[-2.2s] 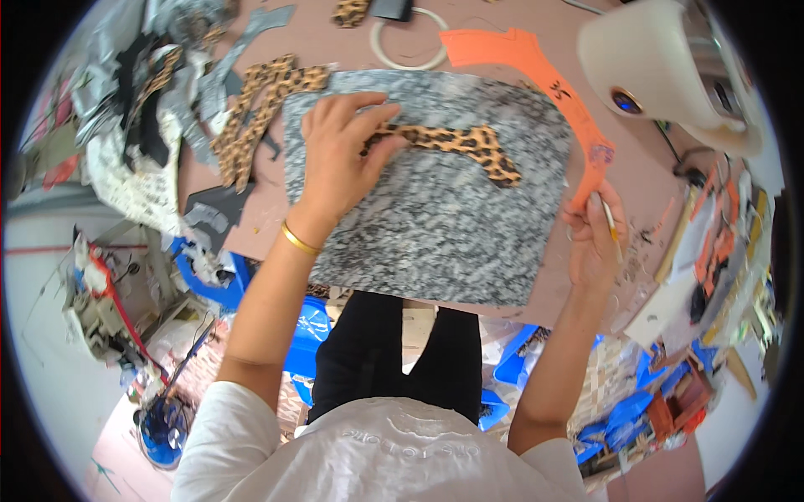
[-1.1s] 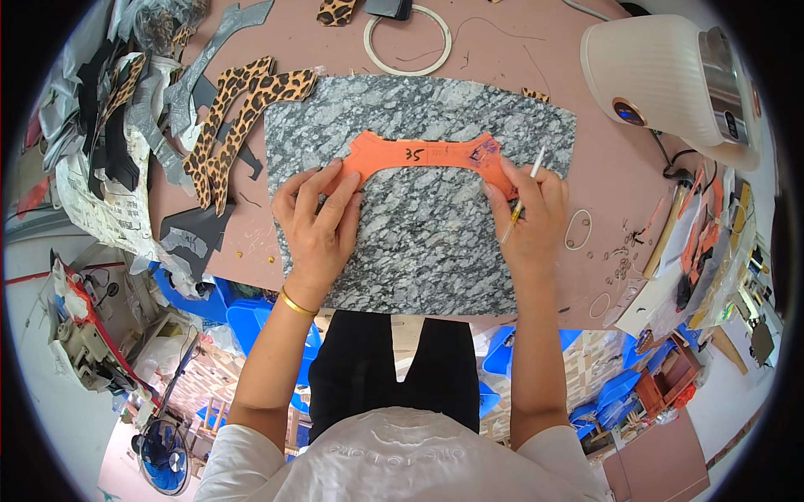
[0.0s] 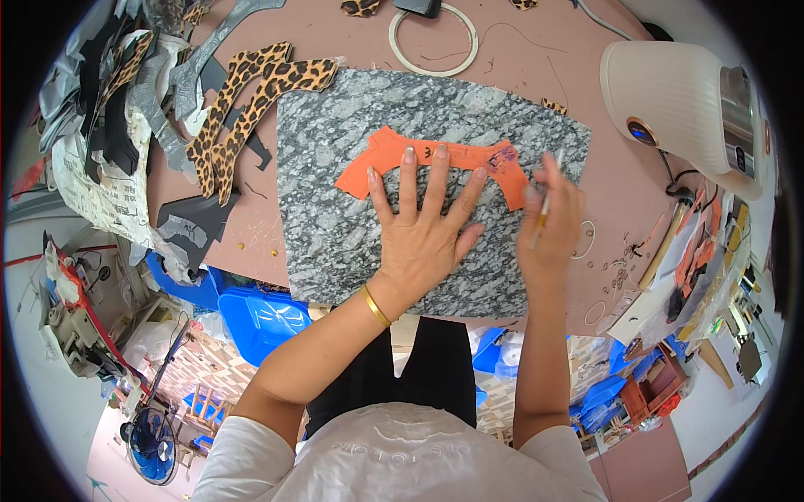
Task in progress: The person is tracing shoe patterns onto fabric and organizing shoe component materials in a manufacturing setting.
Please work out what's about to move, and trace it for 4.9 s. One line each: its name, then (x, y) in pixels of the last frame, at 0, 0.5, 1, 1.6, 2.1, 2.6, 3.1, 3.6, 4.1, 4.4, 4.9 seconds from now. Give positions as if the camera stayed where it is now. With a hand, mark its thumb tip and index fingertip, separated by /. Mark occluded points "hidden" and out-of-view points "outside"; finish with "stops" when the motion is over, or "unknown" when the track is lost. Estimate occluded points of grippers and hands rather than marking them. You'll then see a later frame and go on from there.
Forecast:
orange shoe pattern template: (440, 153) (438, 151) (437, 150) (436, 188) (278, 59) (278, 59) (278, 59) (278, 59) (328, 9) (433, 187) (419, 177)
white and yellow marking pen: (544, 211) (551, 190) (548, 186) (540, 177) (512, 190) (511, 185) (472, 184) (640, 181) (577, 184) (527, 218) (508, 224)
leopard-print fabric piece with grey backing: hidden hidden hidden (451, 174) (423, 177) (439, 181) (440, 188) (604, 179) (536, 119) (540, 137) (540, 137)
left hand: (478, 228)/(483, 179) (480, 228)/(490, 176) (479, 228)/(489, 176) (423, 199)/(434, 177) (388, 141)/(390, 109) (421, 195)/(436, 180) (441, 209)/(439, 176) (378, 139)/(377, 112) (300, 50)/(304, 29) (425, 189)/(453, 170) (424, 202)/(453, 183)
right hand: (517, 187)/(528, 167) (522, 164)/(516, 158) (518, 167)/(516, 168) (520, 171)/(521, 154) (480, 192)/(490, 173) (481, 189)/(493, 166) (467, 202)/(467, 202) (631, 193)/(633, 177) (553, 177)/(560, 160) (491, 230)/(505, 209) (476, 232)/(485, 219)

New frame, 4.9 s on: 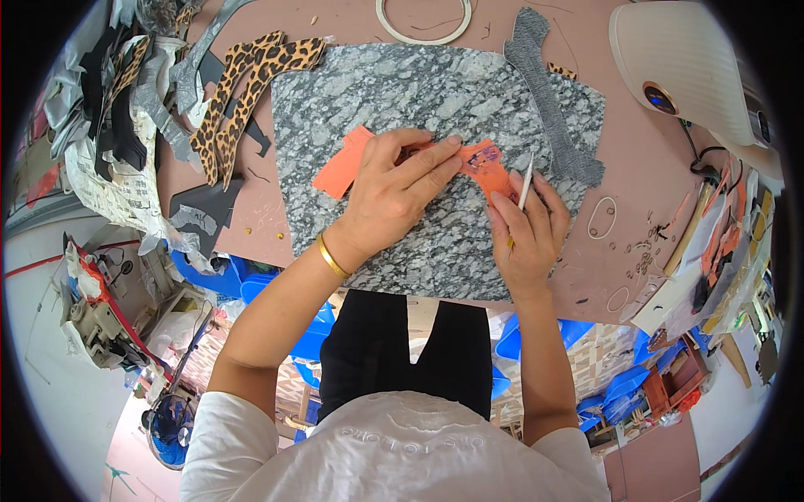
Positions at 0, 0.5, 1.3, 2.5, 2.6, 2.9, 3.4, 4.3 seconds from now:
orange shoe pattern template: (421, 153) (423, 155) (420, 154) (591, 100) (590, 107) (666, 207) (528, 193) (526, 189)
white and yellow marking pen: (521, 201) (532, 193) (517, 203) (624, 227) (619, 227) (666, 338) (573, 183) (572, 155)
leopard-print fabric piece with grey backing: (224, 90) (224, 90) (224, 90) (227, 84) (227, 82) (202, 69) (240, 29) (233, 42)
grey fabric shoe piece: (207, 35) (207, 35) (207, 35) (207, 35) (207, 35) (221, 14) (214, 29) (211, 41)
left hand: (429, 179)/(457, 158) (462, 233)/(453, 170) (462, 226)/(471, 177) (230, 98)/(215, 95) (228, 98)/(213, 95) (191, 96)/(182, 91) (206, 34)/(200, 24) outside
right hand: (487, 210)/(496, 196) (503, 205)/(503, 196) (496, 182)/(496, 175) (618, 202)/(620, 191) (612, 205)/(612, 194) (649, 316)/(664, 314) (545, 217)/(551, 193) (546, 189)/(553, 172)

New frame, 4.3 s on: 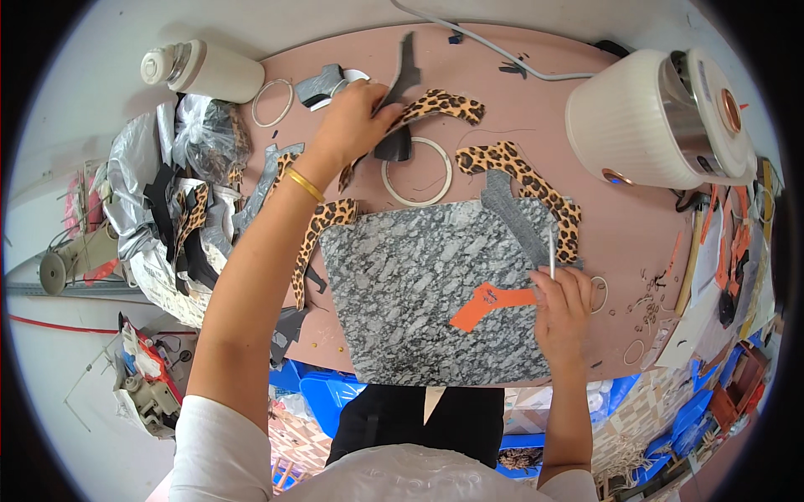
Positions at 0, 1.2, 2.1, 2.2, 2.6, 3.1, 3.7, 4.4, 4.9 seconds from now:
orange shoe pattern template: (515, 297) (524, 296) (428, 283) (434, 281) (429, 280) (432, 281) stops
white and yellow marking pen: (551, 257) (606, 216) (510, 254) (518, 253) (507, 277) (504, 276) (541, 308) (473, 309) (425, 295)
leopard-print fabric piece with grey backing: (404, 73) (428, 277) hidden hidden hidden hidden hidden hidden hidden
leopard-print fabric piece with grey backing: (404, 115) (353, 174) stops
left hand: (396, 110)/(387, 103) (426, 318)/(430, 277) (380, 312)/(380, 295) (391, 312)/(389, 294) (387, 308)/(388, 292) (465, 337)/(450, 294) (483, 341)/(469, 293) (485, 339)/(470, 295) (486, 333)/(466, 289)
right hand: (535, 291)/(537, 277) (554, 234)/(582, 205) (477, 283)/(484, 258) (481, 282)/(490, 262) (480, 291)/(483, 280) (479, 292)/(480, 279) (527, 301)/(527, 282) (455, 305)/(459, 284) (404, 294)/(409, 284)

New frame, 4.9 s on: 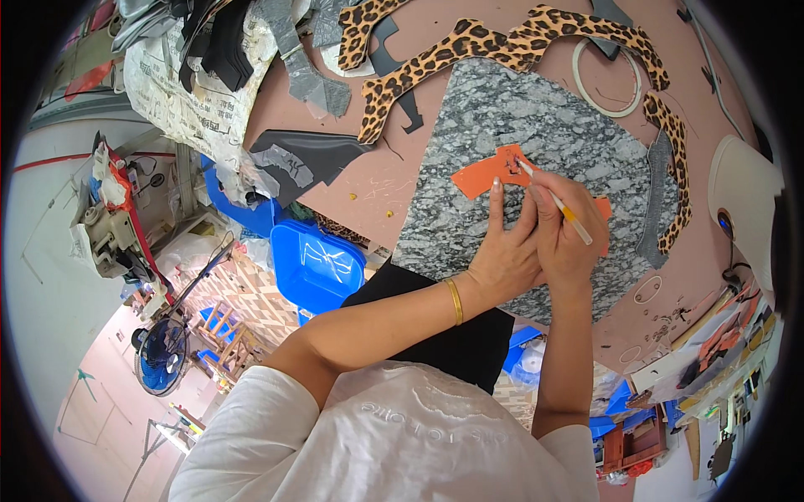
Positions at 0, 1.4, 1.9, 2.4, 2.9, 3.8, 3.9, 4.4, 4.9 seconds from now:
orange shoe pattern template: (534, 179) (534, 182) (552, 234) (492, 256) (492, 256) (492, 256) (492, 256) (492, 256) (465, 248)
white and yellow marking pen: (557, 202) (566, 217) (617, 264) (602, 253) (595, 258) (598, 255) (614, 255) (591, 209) (518, 257)
leopard-print fabric piece with grey backing: hidden hidden (535, 199) (532, 205) (532, 203) (537, 215) (537, 217) (456, 176) (531, 31)
leopard-print fabric piece with grey backing: hidden hidden hidden hidden hidden hidden hidden (559, 205) (544, 191)
left hand: (555, 267)/(565, 214) (538, 252)/(556, 213) (528, 214)/(542, 208) (532, 221)/(560, 203) (528, 211)/(558, 212) (542, 226)/(557, 223) (534, 228)/(550, 224) (437, 182)/(441, 180) (467, 144)/(448, 140)
right hand: (533, 187)/(540, 179) (554, 204)/(556, 187) (603, 251)/(611, 242) (565, 242)/(584, 240) (573, 240)/(584, 240) (575, 245)/(590, 239) (586, 240)/(603, 231) (566, 220)/(577, 212) (489, 277)/(496, 260)

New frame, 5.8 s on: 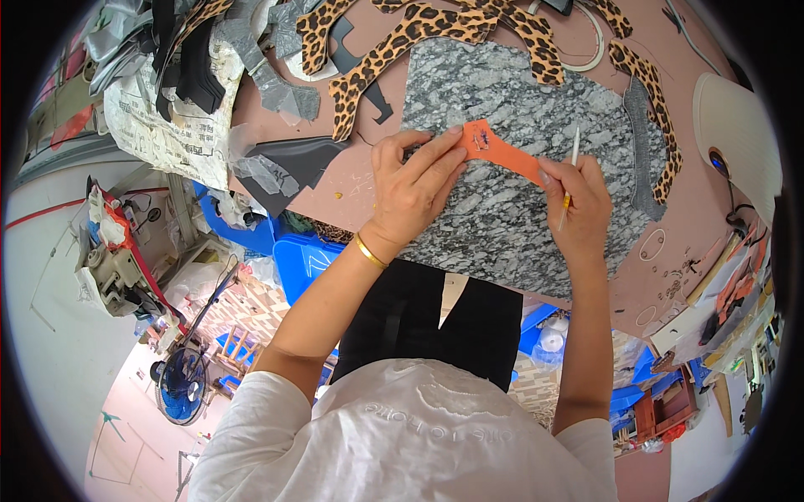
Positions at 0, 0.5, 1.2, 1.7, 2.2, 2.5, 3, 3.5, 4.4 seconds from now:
orange shoe pattern template: (513, 158) (521, 164) (515, 160) (506, 151) (496, 149) (495, 147) (492, 182) (691, 132) (718, 220)
white and yellow marking pen: (569, 179) (600, 224) (583, 212) (534, 164) (518, 150) (526, 160) (548, 178) (709, 204) (682, 170)
leopard-print fabric piece with grey backing: (490, 10) (490, 10) (490, 10) (490, 10) (490, 10) (490, 10) outside (501, 18) outside
leopard-print fabric piece with grey backing: hidden hidden hidden hidden hidden hidden (503, 165) (536, 39) (502, 22)
left hand: (457, 169)/(464, 151) (507, 226)/(519, 175) (514, 231)/(525, 181) (525, 233)/(529, 192) (525, 231)/(527, 187) (523, 231)/(531, 190) outside (485, 43)/(482, 16) (443, 9)/outside
right hand: (549, 175)/(545, 165) (568, 212)/(581, 202) (563, 193)/(570, 173) (509, 151)/(508, 147) (491, 143)/(493, 142) (502, 146)/(499, 133) (531, 196)/(535, 183) (694, 193)/(697, 184) (680, 166)/(689, 156)

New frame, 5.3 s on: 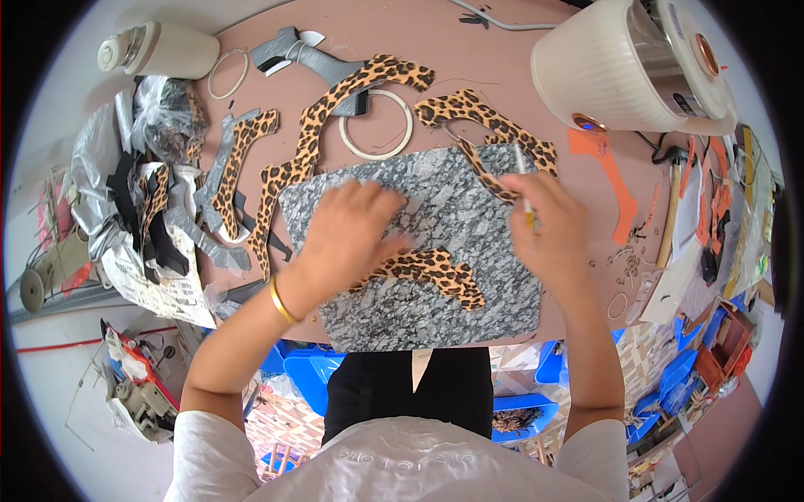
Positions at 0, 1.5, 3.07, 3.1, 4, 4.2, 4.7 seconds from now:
white and yellow marking pen: (524, 188) hidden (444, 105) (433, 113) (232, 261) (201, 292) hidden
leopard-print fabric piece with grey backing: (475, 163) (344, 265) hidden hidden hidden hidden hidden
leopard-print fabric piece with grey backing: (502, 125) (502, 125) (507, 114) (522, 107) hidden hidden hidden
leopard-print fabric piece with grey backing: (235, 163) (219, 147) (221, 130) stops
leopard-print fabric piece with grey backing: (265, 211) (223, 141) (226, 129) stops
leopard-print fabric piece with grey backing: (342, 90) (332, 126) hidden hidden hidden hidden hidden
grey fabric shoe piece: (219, 163) (261, 127) (207, 128) stops
left hand: (402, 243)/(396, 206) (228, 164)/(219, 153) (352, 275)/(352, 253) (340, 272)/(337, 249) (185, 311)/(185, 308) (166, 292)/(161, 288) (167, 283)/(162, 279)
right hand: (516, 208)/(508, 181) (337, 112)/(306, 96) (549, 130)/(557, 109) (563, 131)/(568, 104) (328, 229)/(307, 224) (202, 288)/(187, 292) (168, 266)/(160, 268)

